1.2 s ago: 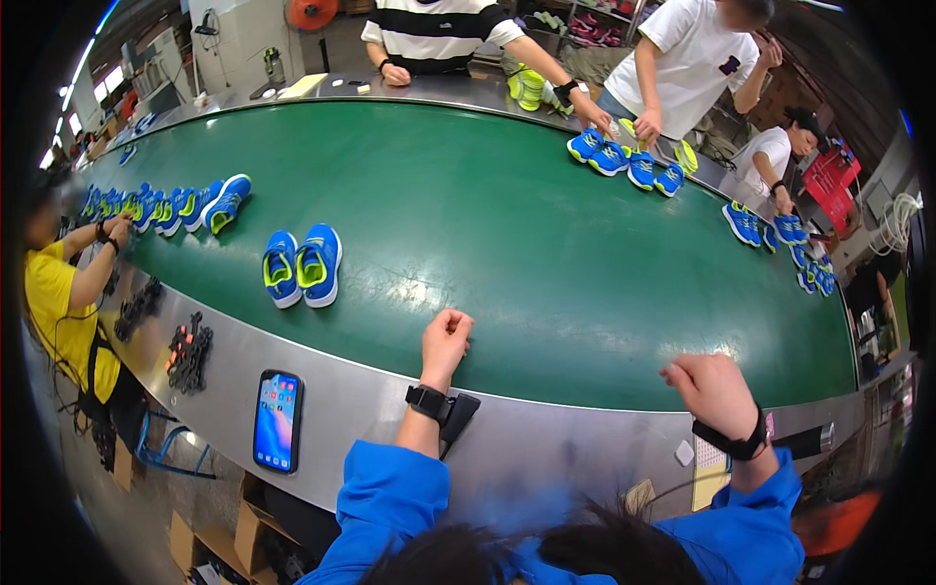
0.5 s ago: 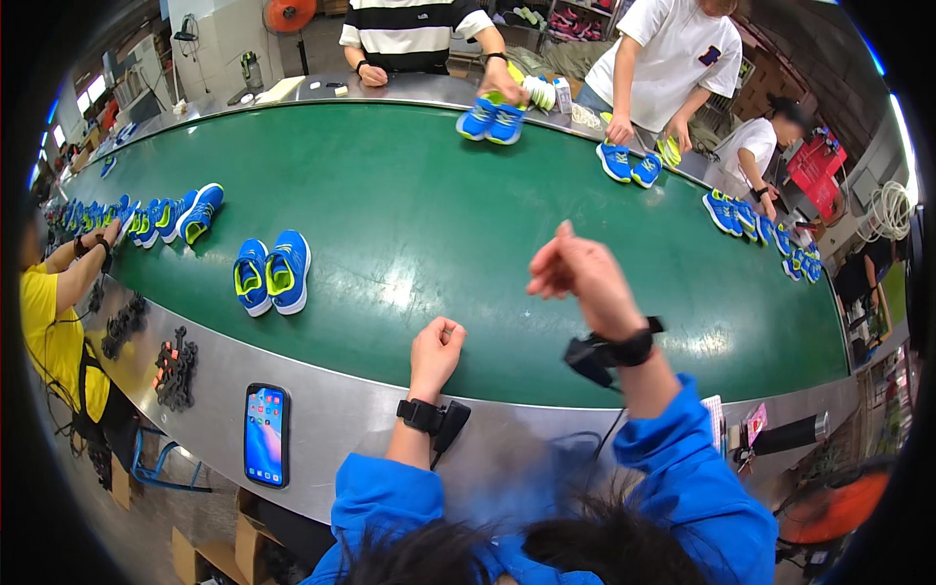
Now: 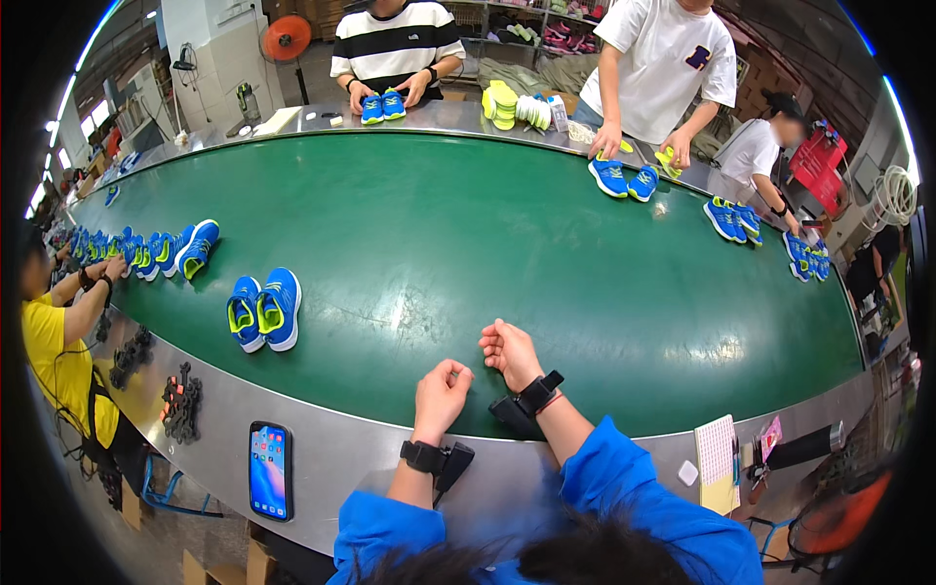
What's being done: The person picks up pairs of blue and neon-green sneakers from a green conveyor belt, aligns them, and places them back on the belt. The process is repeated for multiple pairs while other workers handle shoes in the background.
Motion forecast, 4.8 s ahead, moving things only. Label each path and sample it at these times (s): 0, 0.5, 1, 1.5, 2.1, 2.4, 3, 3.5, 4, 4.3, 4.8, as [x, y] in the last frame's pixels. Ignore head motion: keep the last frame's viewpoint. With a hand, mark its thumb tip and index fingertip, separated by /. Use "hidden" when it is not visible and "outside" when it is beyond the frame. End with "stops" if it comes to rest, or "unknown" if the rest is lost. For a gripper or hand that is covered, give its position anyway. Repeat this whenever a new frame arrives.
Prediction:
blue and neon-green sneaker: [608, 177] [608, 177] [608, 177] [608, 177] [608, 177] [608, 177] [579, 171] [497, 346] [472, 338] [461, 330] [471, 331]
blue and neon-green sneaker: [643, 183] [643, 183] [643, 183] [643, 183] [643, 183] [643, 183] [614, 176] [555, 382] [520, 347] [501, 331] [521, 327]
left hand: [466, 373]/[465, 378] [482, 390]/[477, 387] [481, 391]/[478, 385] [485, 389]/[477, 398] [473, 388]/[471, 403] [447, 386]/[449, 402] [432, 383]/[436, 397] [456, 355]/[437, 337] [453, 361]/[455, 353] [445, 360]/[461, 359] [459, 368]/[477, 355]
right hand: [496, 320]/[482, 334] [442, 346]/[444, 364] [453, 336]/[451, 357] [473, 321]/[465, 339] [607, 152]/[606, 149] [594, 203]/[609, 191] [581, 187]/[600, 180] [578, 326]/[567, 310] [541, 344]/[532, 338] [519, 346]/[513, 326] [537, 354]/[527, 323]

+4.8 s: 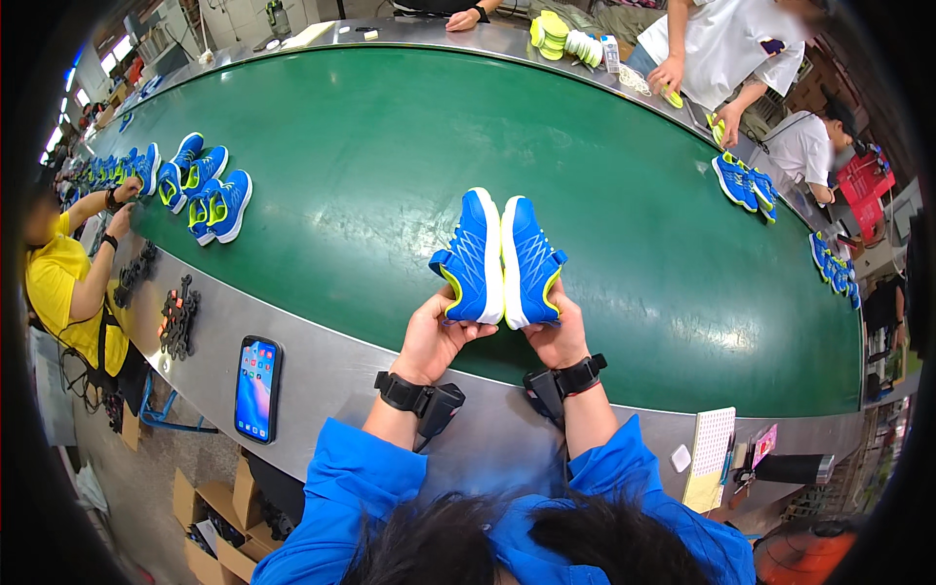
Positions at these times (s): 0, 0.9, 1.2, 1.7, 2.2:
blue and neon-green sneaker: [472, 259] [452, 252] [452, 263] [469, 250] [446, 255]
blue and neon-green sneaker: [529, 263] [532, 255] [523, 260] [522, 254] [491, 266]
left hand: [453, 298]/[476, 286] [444, 301]/[431, 255] [449, 308]/[421, 260] [450, 279]/[450, 265] [413, 276]/[404, 256]
right hand: [543, 295]/[537, 260] [542, 295]/[557, 254] [524, 297]/[554, 255] [554, 273]/[542, 263] [509, 302]/[525, 275]

